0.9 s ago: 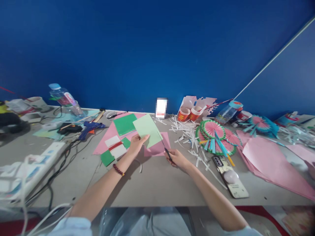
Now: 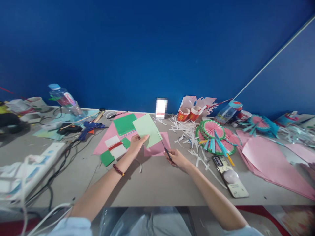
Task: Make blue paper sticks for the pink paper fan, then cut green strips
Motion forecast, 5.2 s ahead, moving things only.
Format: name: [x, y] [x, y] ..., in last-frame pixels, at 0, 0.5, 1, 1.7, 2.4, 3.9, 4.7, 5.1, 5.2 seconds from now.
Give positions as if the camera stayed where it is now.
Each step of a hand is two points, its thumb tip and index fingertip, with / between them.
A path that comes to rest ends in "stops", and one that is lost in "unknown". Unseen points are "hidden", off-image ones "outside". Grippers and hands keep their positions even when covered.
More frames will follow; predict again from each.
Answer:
light green paper sheet: [148, 130] [148, 130] [148, 130] [148, 130] [149, 132] [152, 135] stops
left hand: [149, 135]/[149, 135] [149, 135]/[149, 135] [149, 135]/[149, 135] [149, 135]/[149, 136] [149, 136]/[149, 135] [153, 139]/[152, 138] [155, 141]/[154, 140] stops

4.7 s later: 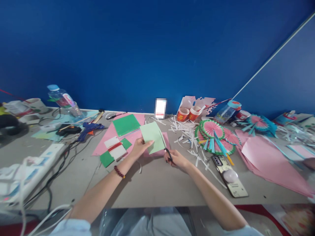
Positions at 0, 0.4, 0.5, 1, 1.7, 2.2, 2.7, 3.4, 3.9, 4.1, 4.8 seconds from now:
left hand: [154, 142]/[154, 140] [154, 142]/[153, 140] [154, 142]/[154, 140] [154, 142]/[154, 140] [154, 141]/[153, 140] [154, 141]/[153, 140] [153, 141]/[153, 140] [152, 139]/[153, 140] [154, 142]/[155, 144] [155, 143]/[155, 145] [155, 143]/[155, 147]

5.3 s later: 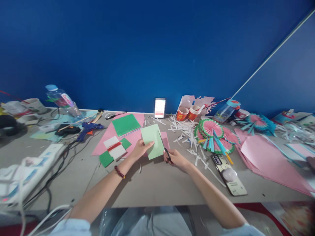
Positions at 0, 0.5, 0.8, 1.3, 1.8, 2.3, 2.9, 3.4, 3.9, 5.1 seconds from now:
light green paper sheet: [153, 141] [154, 142] [154, 142] [155, 144] [156, 145] [155, 145] [156, 145] [157, 148] [147, 136] [141, 132]
left hand: [154, 143]/[155, 145] [156, 144]/[155, 147] [156, 144]/[154, 148] [158, 146]/[156, 149] [158, 146]/[156, 150] [159, 146]/[157, 150] [159, 147]/[156, 151] [159, 149]/[158, 152] [148, 137]/[149, 136] [142, 132]/[143, 131]

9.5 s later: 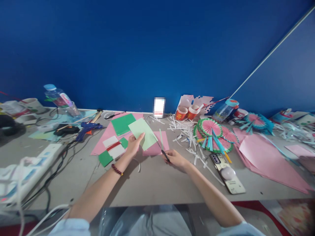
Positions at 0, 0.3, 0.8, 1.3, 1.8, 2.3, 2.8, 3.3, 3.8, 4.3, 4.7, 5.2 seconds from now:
light green paper sheet: [143, 133] [143, 133] [143, 134] [143, 133] [145, 135] [147, 137] [148, 137] [148, 137] [148, 137] [147, 136] [148, 137] [151, 140]
left hand: [144, 134]/[145, 133] [144, 134]/[145, 133] [144, 133]/[145, 133] [144, 134]/[145, 133] [146, 135]/[146, 135] [149, 137]/[149, 139] [149, 138]/[150, 139] [149, 138]/[150, 139] [149, 138]/[150, 138] [149, 138]/[150, 138] [150, 138]/[150, 140] [154, 141]/[154, 144]

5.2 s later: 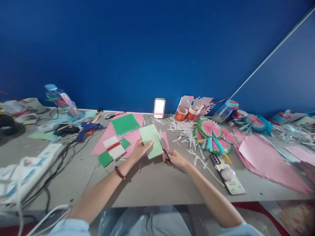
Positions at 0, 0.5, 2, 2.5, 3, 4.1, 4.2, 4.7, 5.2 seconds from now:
left hand: [154, 142]/[154, 144] [154, 142]/[154, 145] [154, 142]/[154, 145] [156, 144]/[155, 147] [156, 145]/[156, 147] [158, 146]/[155, 150] [158, 146]/[154, 150] [157, 147]/[151, 152] [158, 146]/[154, 151]

